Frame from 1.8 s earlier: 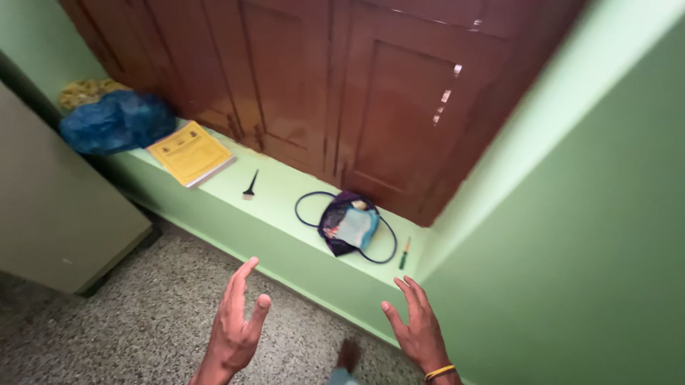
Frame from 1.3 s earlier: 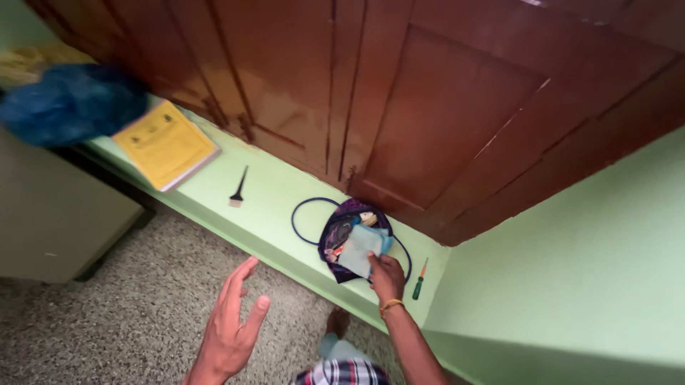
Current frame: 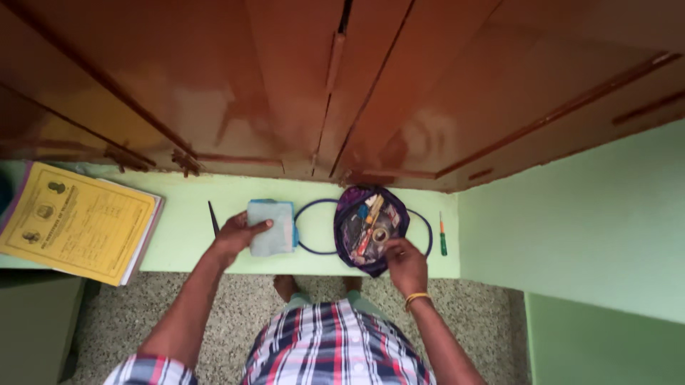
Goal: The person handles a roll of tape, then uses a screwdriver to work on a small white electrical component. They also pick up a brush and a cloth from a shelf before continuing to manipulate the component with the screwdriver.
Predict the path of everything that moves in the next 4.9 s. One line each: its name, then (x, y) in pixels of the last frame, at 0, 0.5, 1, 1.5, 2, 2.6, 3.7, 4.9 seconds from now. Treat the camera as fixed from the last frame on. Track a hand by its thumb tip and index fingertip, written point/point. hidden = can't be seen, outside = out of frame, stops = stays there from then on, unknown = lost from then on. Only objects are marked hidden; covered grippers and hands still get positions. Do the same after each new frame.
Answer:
folded blue-grey cloth: (272, 228) (273, 231) (266, 253) stops
roll of pale yellow tape: (380, 234) (376, 235) (380, 227) (374, 233) (403, 243) (399, 227) (404, 241) (354, 208)
left hand: (269, 226)/(265, 218) (277, 237)/(262, 211) (331, 245)/(331, 222) (362, 226)/(373, 215) (384, 260)/(389, 232) (377, 283)/(409, 248) (393, 270)/(399, 247) (335, 232)/(336, 199)
right hand: (388, 248)/(387, 246) (374, 243)/(375, 228) (368, 242)/(380, 214) (371, 270)/(389, 224) (437, 270)/(446, 257) (423, 251)/(426, 240) (418, 266)/(435, 261) (458, 256)/(456, 250)

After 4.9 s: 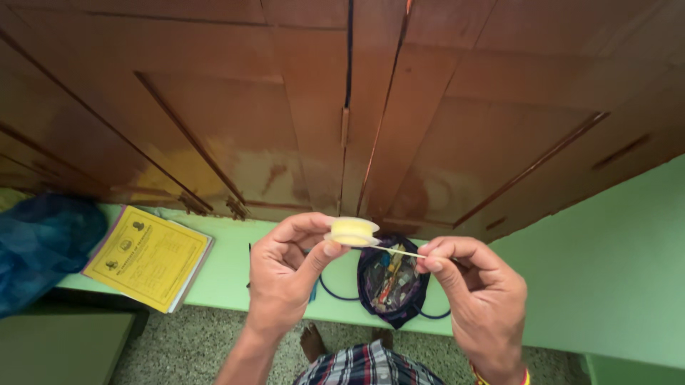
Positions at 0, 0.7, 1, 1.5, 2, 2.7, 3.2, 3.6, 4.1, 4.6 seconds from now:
roll of pale yellow tape: (352, 232) (337, 208) (343, 212) (349, 215) (342, 212) (380, 230) (411, 247) (414, 267) (388, 256) (402, 251)
left hand: (335, 244)/(335, 222) (319, 226)/(347, 220) (324, 227)/(351, 224) (327, 231)/(353, 226) (321, 229)/(347, 227) (370, 255)/(361, 221) (354, 240)/(355, 230) (341, 227)/(342, 227) (356, 234)/(332, 223) (340, 257)/(328, 244)
right hand: (432, 261)/(431, 257) (374, 309)/(381, 298) (376, 251)/(383, 233) (374, 230)/(384, 226) (354, 263)/(365, 253) (390, 227)/(385, 205) (424, 230)/(403, 220) (419, 247)/(387, 247) (394, 252)/(390, 224) (400, 247)/(400, 231)

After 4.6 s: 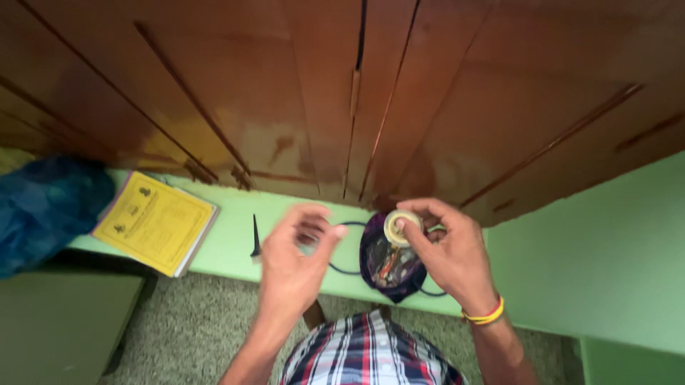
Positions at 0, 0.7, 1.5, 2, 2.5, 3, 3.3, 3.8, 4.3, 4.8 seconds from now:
roll of pale yellow tape: (402, 228) (389, 250) (393, 259) (402, 252) (411, 256) (410, 259) (416, 260) (422, 249) (444, 238) (459, 250)
left hand: (340, 230)/(328, 217) (371, 243)/(368, 222) (366, 239)/(362, 215) (333, 238)/(327, 208) (304, 258)/(295, 231) (392, 266)/(405, 253) (387, 265)/(393, 266) (391, 256)/(411, 242) (440, 264)/(438, 263) (396, 260)/(408, 269)
right hand: (400, 224)/(402, 208) (391, 256)/(391, 222) (389, 272)/(386, 250) (400, 261)/(399, 241) (407, 260)/(405, 239) (409, 267)/(406, 242) (416, 265)/(411, 241) (421, 255)/(423, 235) (443, 248)/(447, 227) (456, 260)/(457, 233)

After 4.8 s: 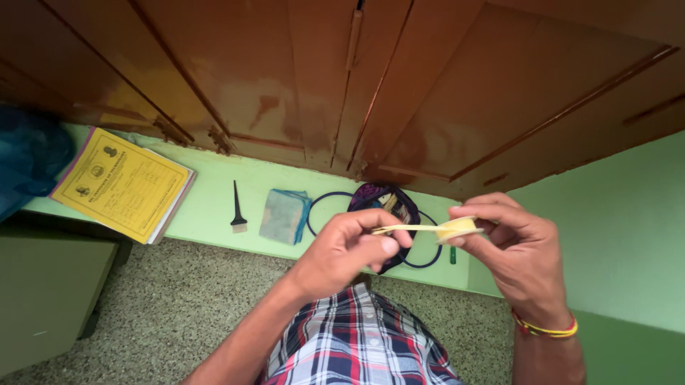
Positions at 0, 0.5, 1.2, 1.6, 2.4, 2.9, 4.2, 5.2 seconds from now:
roll of pale yellow tape: (458, 229) (440, 230) (446, 241) (446, 242) (433, 240) (398, 221) (370, 201) (377, 223)
left hand: (392, 240)/(403, 249) (385, 229)/(386, 225) (341, 226)/(347, 227) (323, 221)/(328, 226) (348, 217)/(341, 219) (375, 222)/(375, 210) (361, 201)/(364, 190) (366, 215)/(381, 209)
right hand: (453, 239)/(455, 211) (436, 239)/(438, 213) (430, 248)/(435, 222) (432, 248)/(438, 222) (422, 251)/(428, 227) (387, 228)/(392, 216) (392, 243)/(392, 243) (389, 179)/(387, 180)

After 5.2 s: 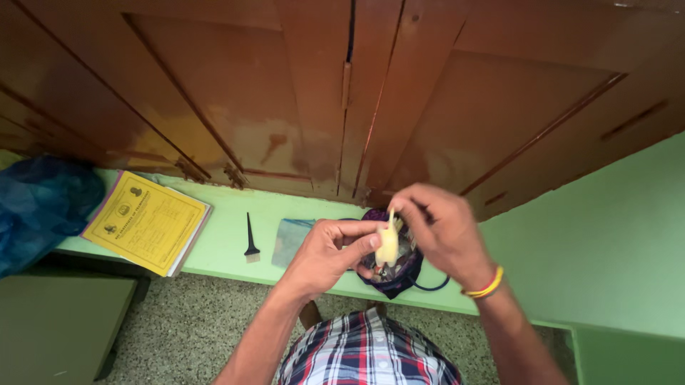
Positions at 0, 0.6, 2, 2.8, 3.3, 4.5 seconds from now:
roll of pale yellow tape: (387, 245) (375, 232) (186, 302) (185, 289) (185, 271) (190, 263)
black brush with pale bristles: (250, 242) (250, 242) (249, 241) (201, 248) (190, 288) (124, 321)
left hand: (377, 236)/(391, 231) (366, 231)/(370, 223) (182, 304)/(178, 287) (175, 296)/(172, 281) (177, 273)/(175, 258) (190, 268)/(196, 245)
right hand: (399, 202)/(398, 203) (391, 229)/(392, 230) (256, 247)/(274, 237) (232, 232)/(237, 229) (237, 265)/(232, 258) (206, 308)/(185, 305)

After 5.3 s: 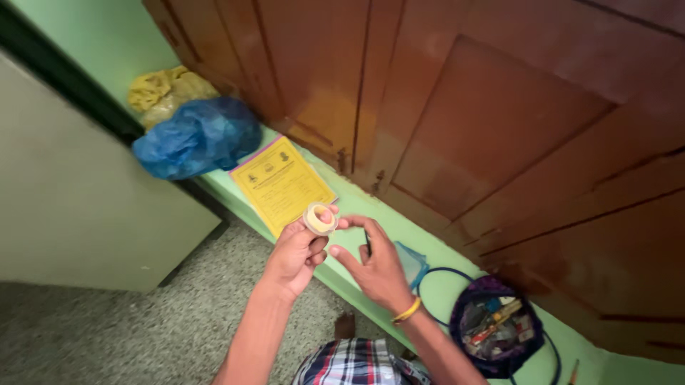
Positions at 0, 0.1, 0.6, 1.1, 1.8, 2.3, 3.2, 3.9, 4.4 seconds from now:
roll of pale yellow tape: (320, 218) (327, 219) (335, 222) (299, 201) (318, 211) (365, 228) (344, 225) (338, 218) (325, 247)
black brush with pale bristles: (368, 244) (359, 243) (394, 241) (380, 260) (385, 228) (388, 205) (386, 244) (373, 284) (356, 235)
left hand: (325, 222)/(334, 210) (330, 220)/(339, 211) (339, 215)/(346, 211) (302, 200)/(304, 189) (322, 208)/(326, 200) (362, 234)/(352, 222) (349, 218)/(355, 211) (344, 215)/(350, 206) (320, 248)/(323, 241)
right hand: (336, 250)/(343, 229) (331, 244)/(332, 224) (374, 224)/(368, 208) (367, 254)/(364, 239) (391, 215)/(391, 214) (431, 192)/(405, 210) (410, 243)/(394, 251) (368, 290)/(373, 274) (361, 244)/(361, 240)

